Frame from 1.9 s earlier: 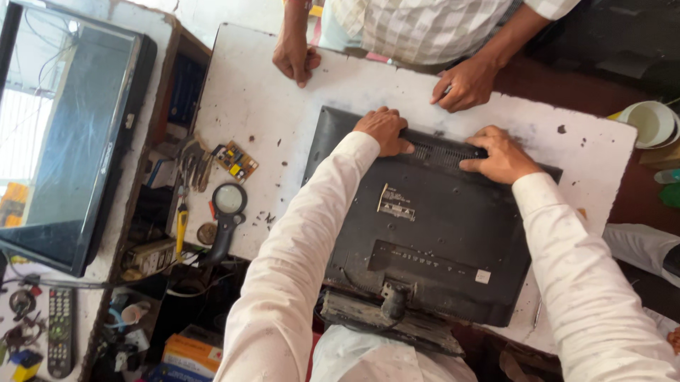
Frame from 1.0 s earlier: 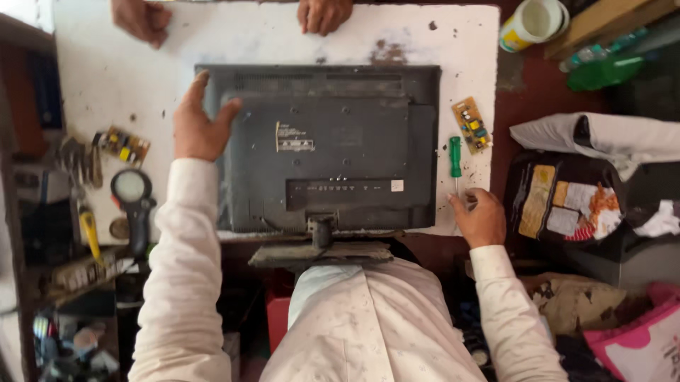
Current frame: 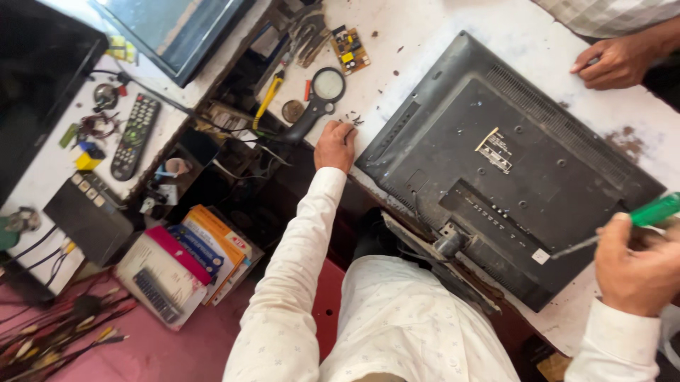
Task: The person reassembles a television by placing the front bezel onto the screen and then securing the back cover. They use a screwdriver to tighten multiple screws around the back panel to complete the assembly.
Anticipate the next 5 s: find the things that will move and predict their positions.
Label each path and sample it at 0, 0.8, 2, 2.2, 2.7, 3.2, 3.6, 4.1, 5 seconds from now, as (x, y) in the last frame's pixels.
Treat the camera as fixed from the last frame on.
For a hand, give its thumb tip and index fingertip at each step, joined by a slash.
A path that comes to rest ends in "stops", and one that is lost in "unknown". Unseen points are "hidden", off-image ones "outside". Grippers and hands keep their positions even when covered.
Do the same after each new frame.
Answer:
green-handled screwdriver: (627, 223) (467, 168) (449, 78) (442, 74) (434, 69) (425, 69) (423, 66) (424, 70) (428, 72)
small black screw: hidden (407, 176) (407, 82) (406, 80) (403, 76) (395, 76) (394, 74) (396, 78) hidden
left hand: (355, 130)/(352, 127) (401, 174)/(403, 167) (397, 142)/(388, 125) (384, 146)/(378, 133) (383, 147)/(378, 135) (386, 157)/(366, 147) (387, 159)/(370, 153) stops
right hand: (621, 230)/(630, 230) (473, 163)/(525, 146) (446, 83)/(469, 60) (439, 79)/(460, 55) (430, 75)/(446, 47) (436, 60)/(452, 50) (427, 62)/(452, 62) (434, 56)/(455, 67) (430, 62)/(463, 71)

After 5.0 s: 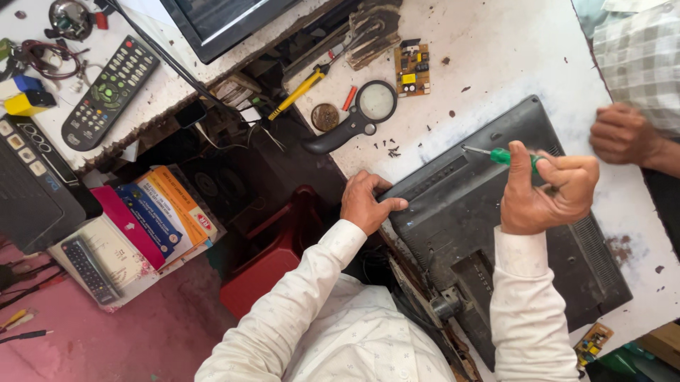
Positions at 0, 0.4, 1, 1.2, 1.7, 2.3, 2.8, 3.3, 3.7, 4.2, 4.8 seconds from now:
left hand: (405, 207)/(386, 192) (405, 206)/(385, 192) (405, 205)/(386, 193) (405, 205)/(386, 193) (404, 204)/(385, 193) (402, 202)/(385, 193) (403, 203)/(385, 194) (401, 201)/(384, 193) (401, 201)/(384, 192) (401, 200)/(382, 191) (407, 184)/(394, 176)

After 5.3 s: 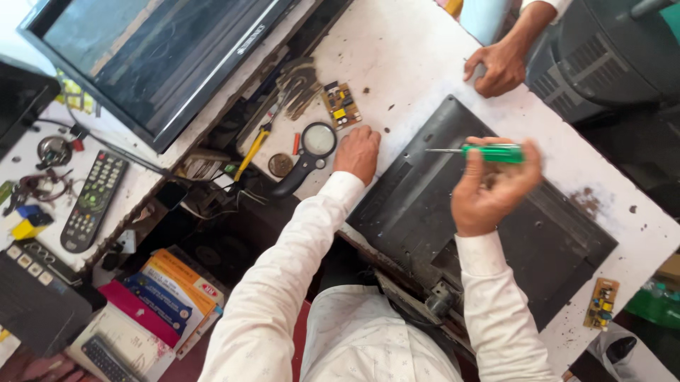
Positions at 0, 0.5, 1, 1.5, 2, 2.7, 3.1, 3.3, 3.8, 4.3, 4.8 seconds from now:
green-handled screwdriver: (477, 152) (514, 171) (511, 175) (510, 158) (502, 110) (478, 92) (479, 90) (482, 97) (479, 94) (480, 85) (480, 96)
small black screw: hidden (433, 161) (435, 166) (437, 158) (456, 105) (448, 100) (449, 101) (448, 104) hidden hidden hidden
left hand: (373, 148)/(376, 147) (428, 162)/(430, 159) (432, 164)/(434, 161) (435, 157)/(437, 154) (429, 169)/(424, 155) (400, 200)/(399, 191) (365, 233)/(355, 218) (364, 242)/(349, 221) stops
right hand: (477, 153)/(528, 147) (522, 167)/(581, 172) (519, 170)/(573, 175) (516, 153)/(567, 153) (497, 108)/(534, 95) (470, 91)/(502, 67) (486, 79)/(508, 90) (485, 77)/(513, 92) (484, 76)/(506, 92) (484, 72)/(504, 83) (478, 73)/(507, 92)

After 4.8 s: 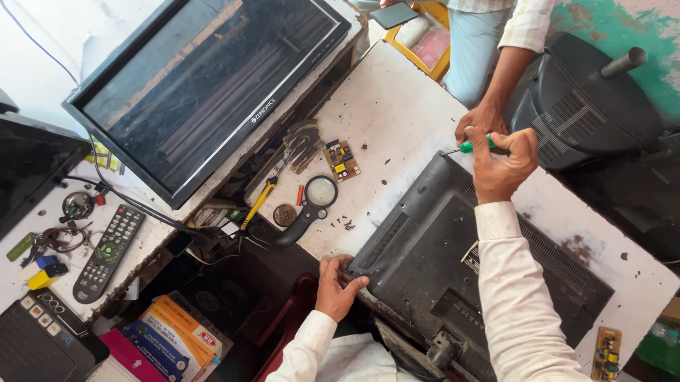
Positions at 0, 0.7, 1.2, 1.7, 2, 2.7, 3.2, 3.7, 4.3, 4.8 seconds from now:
green-handled screwdriver: (469, 146) (473, 137) (476, 140) (477, 135) (473, 135) (469, 137) (471, 136) (520, 147) (498, 276) (475, 356)
small black screw: hidden hidden hidden hidden hidden hidden hidden hidden (389, 269) (392, 310)
left hand: (367, 279)/(352, 258) (367, 278)/(353, 257) (369, 277)/(354, 256) (373, 272)/(358, 252) (374, 269)/(359, 251) (374, 269)/(358, 250) (369, 264)/(355, 246) (345, 212)/(342, 208) (382, 277)/(385, 266) (384, 317)/(385, 310)
right hand: (466, 127)/(492, 144) (480, 126)/(498, 135) (485, 121)/(503, 137) (484, 118)/(499, 127) (481, 121)/(495, 128) (481, 120)/(496, 133) (481, 114)/(498, 127) (527, 144)/(573, 133) (531, 277)/(565, 257) (497, 357)/(531, 341)

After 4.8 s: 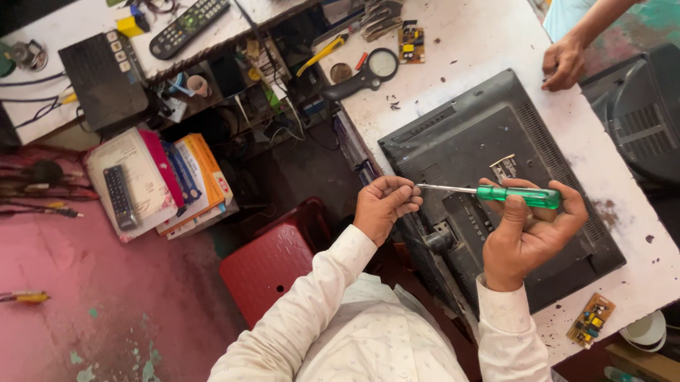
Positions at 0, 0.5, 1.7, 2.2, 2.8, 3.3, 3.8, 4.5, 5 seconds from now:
green-handled screwdriver: (492, 193) (464, 177) (396, 128) (387, 125) (408, 142) (396, 144) (405, 149) (397, 145) (401, 141)
small black screw: (416, 185) (400, 180) (374, 132) hidden hidden hidden hidden hidden hidden
left hand: (407, 188)/(410, 184) (394, 181)/(396, 176) (371, 173)/(386, 139) (373, 168)/(377, 141) (384, 168)/(380, 145) (395, 164)/(382, 149) (392, 163)/(384, 153) (399, 164)/(384, 154) (398, 163)/(384, 156)
right hand: (514, 190)/(549, 186) (484, 172)/(517, 170) (397, 129)/(401, 114) (391, 124)/(393, 97) (390, 131)/(408, 133) (385, 137)/(398, 137) (384, 141)/(401, 141) (386, 146)/(401, 145) (392, 143)/(401, 143)

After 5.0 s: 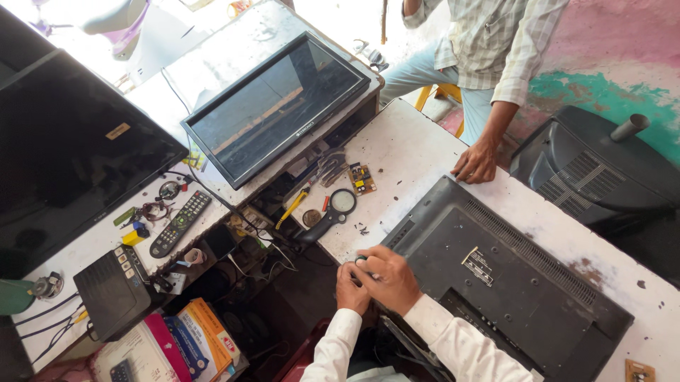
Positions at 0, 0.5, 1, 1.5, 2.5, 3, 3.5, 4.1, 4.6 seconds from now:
green-handled screwdriver: (363, 263) (366, 270) (367, 269) (360, 269) (385, 257) (502, 273) (514, 289) (543, 326) outside
left hand: (375, 273)/(361, 269) (375, 278)/(362, 272) (372, 278)/(359, 270) (374, 276)/(360, 270) (356, 260)/(353, 251) (358, 224)/(357, 224) (361, 220)/(358, 220) (367, 226)/(362, 224) (455, 318)/(457, 317)
right hand: (356, 266)/(364, 265) (357, 272)/(365, 265) (351, 270)/(368, 272) (353, 273)/(365, 270) (385, 262)/(399, 246) (508, 273)/(542, 266) (522, 290)/(556, 288) (552, 329)/(595, 333) outside

